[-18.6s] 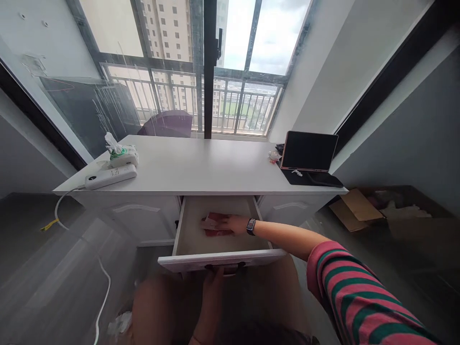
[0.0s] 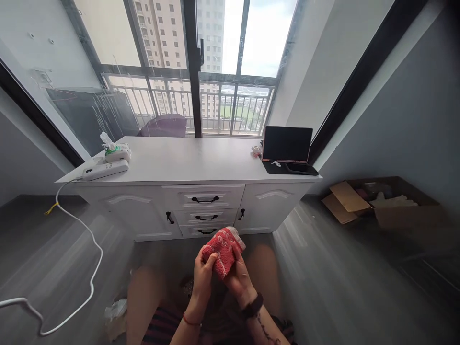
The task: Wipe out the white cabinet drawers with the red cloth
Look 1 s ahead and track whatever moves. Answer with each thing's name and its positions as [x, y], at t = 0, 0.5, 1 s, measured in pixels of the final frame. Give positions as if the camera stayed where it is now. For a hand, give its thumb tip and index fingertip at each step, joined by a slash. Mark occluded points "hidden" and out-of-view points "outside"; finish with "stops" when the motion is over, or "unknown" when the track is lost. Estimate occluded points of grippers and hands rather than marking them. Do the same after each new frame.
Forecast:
red patterned cloth: [223, 251] [250, 249] [248, 258]
white drawer with black handle: [204, 196] [204, 196] [204, 206]
left hand: [218, 250]/[217, 249] [201, 200]/[202, 198] [202, 211]/[200, 212]
right hand: [232, 242]/[221, 243] [251, 240]/[251, 243] [250, 254]/[247, 257]

